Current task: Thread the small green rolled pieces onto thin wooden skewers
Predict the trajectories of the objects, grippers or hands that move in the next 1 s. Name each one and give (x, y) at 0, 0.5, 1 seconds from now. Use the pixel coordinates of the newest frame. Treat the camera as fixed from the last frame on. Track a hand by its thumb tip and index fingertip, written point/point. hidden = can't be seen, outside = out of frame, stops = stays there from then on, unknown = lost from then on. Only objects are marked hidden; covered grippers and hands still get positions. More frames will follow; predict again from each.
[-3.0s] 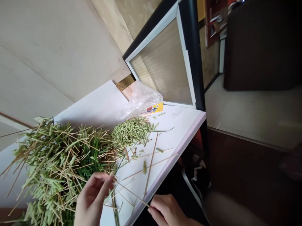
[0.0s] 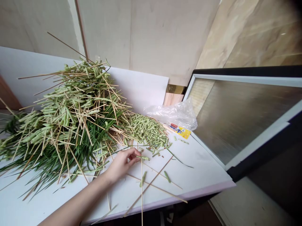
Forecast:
left hand: (141, 157)/(141, 158) (141, 161)/(142, 162) (145, 166)/(145, 167)

